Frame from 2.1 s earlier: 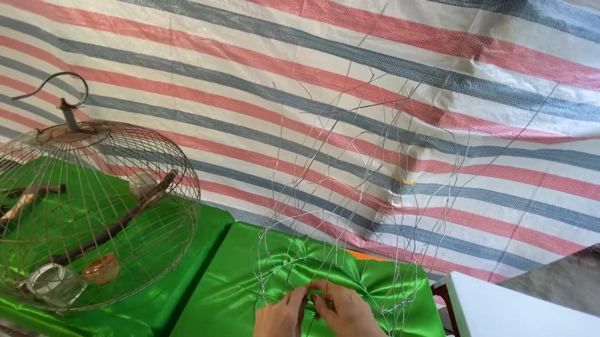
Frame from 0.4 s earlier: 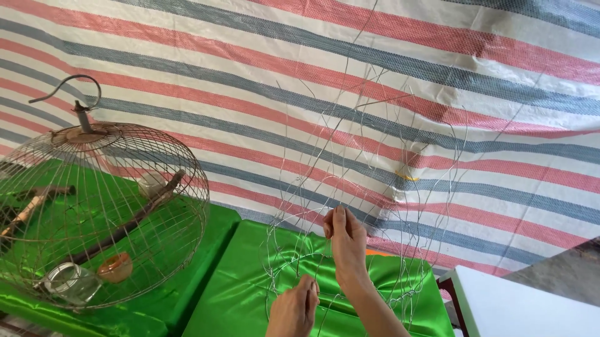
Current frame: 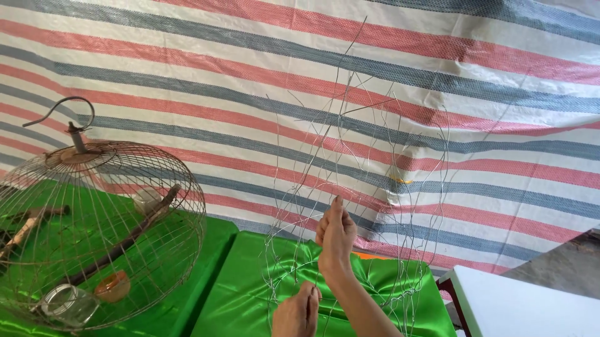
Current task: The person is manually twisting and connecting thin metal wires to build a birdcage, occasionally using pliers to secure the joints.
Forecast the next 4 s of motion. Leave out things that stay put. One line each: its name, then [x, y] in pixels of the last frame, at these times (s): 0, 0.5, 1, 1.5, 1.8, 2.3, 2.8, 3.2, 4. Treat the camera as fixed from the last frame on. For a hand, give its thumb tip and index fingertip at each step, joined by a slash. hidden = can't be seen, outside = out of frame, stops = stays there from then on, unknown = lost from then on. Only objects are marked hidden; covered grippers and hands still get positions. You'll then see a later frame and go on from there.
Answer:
left hand: [314, 292]/[317, 302] [321, 287]/[318, 297] [325, 302]/[320, 304] [323, 298]/[319, 302] [322, 289]/[312, 297] [322, 288]/[316, 295] [324, 278]/[321, 285] [327, 279]/[323, 281] [314, 305]/[297, 291]
right hand: [337, 199]/[330, 227] [345, 192]/[335, 219] [339, 210]/[325, 230] [326, 292]/[332, 260] [345, 299]/[347, 299] [334, 306]/[327, 300] [318, 301]/[325, 314] [312, 304]/[329, 314] [316, 289]/[310, 286]

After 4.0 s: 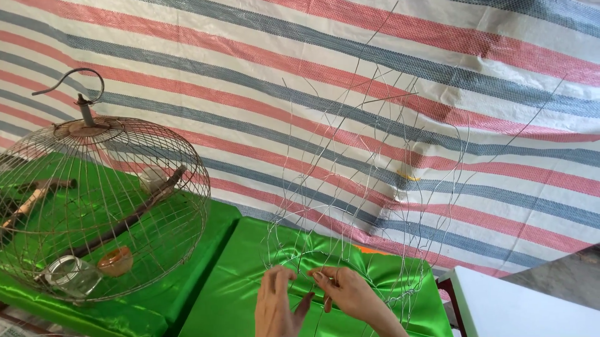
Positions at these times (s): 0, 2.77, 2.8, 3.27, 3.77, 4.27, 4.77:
red-handled pliers: hidden [362, 325] [356, 321] [338, 308] [335, 299] stops
left hand: [311, 294]/[295, 279] [308, 275]/[319, 286] [309, 276]/[318, 287] [308, 276]/[319, 285] [310, 275]/[322, 285] [309, 276]/[321, 290] [310, 276]/[318, 292]
right hand: [314, 278]/[309, 275] outside outside outside [350, 318]/[363, 324] [354, 307]/[352, 326] [352, 309]/[351, 329]

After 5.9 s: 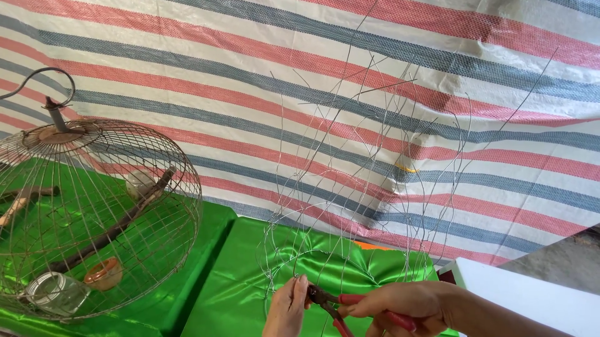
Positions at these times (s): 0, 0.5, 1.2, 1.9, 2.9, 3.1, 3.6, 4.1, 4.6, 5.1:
right hand: [349, 313]/[394, 330] [358, 305]/[341, 320] [355, 300]/[344, 322] [355, 298]/[339, 324] [350, 298]/[337, 321] [348, 300]/[336, 322] [341, 298]/[334, 325] [338, 302]/[337, 316] [346, 302]/[339, 320] [347, 305]/[333, 323]

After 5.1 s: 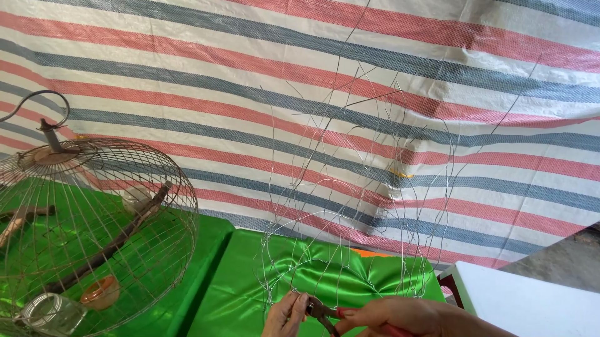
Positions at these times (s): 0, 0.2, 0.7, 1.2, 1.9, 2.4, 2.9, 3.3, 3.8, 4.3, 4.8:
right hand: [345, 317]/[333, 336] [344, 312]/outside [345, 308]/outside [346, 309]/[328, 335] [347, 308]/[331, 333] [337, 305]/[328, 329] [338, 309]/[328, 329] [351, 317]/[351, 330] [340, 322]/[359, 326] [340, 326]/[360, 329] [347, 333]/[352, 324]

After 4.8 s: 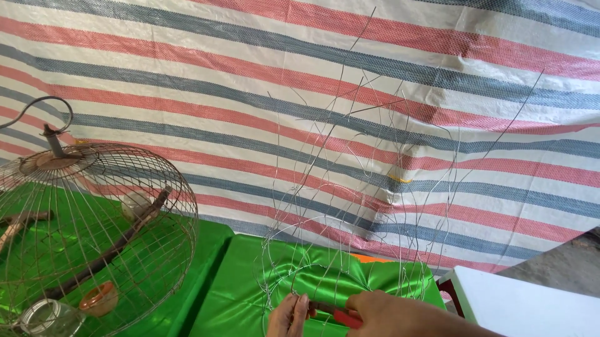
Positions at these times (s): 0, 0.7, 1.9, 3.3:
right hand: [347, 335]/[351, 326] [335, 330]/[344, 299] outside/[337, 331] [342, 315]/[352, 286]

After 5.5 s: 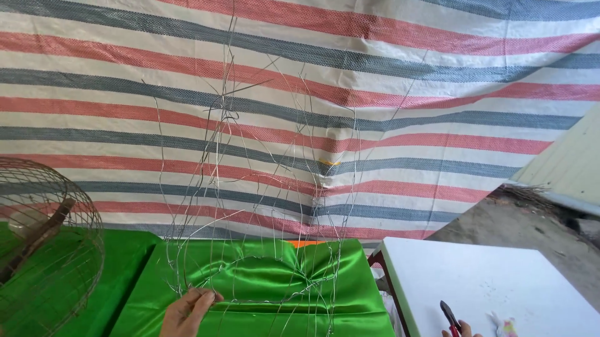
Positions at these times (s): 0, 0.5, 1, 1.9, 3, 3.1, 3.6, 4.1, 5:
unfinished silver wire cage frame: [258, 225] [265, 230] [267, 232] [244, 229] [248, 239] [247, 238] [244, 237] [232, 243] [238, 240]
left hand: [210, 299]/[222, 303] [213, 299]/[225, 302] [214, 300]/[226, 304] [211, 313]/[213, 302] [216, 174]/[206, 159] [219, 170]/[212, 157] [216, 164]/[217, 164] [221, 166]/[225, 169] [186, 143]/[205, 166]

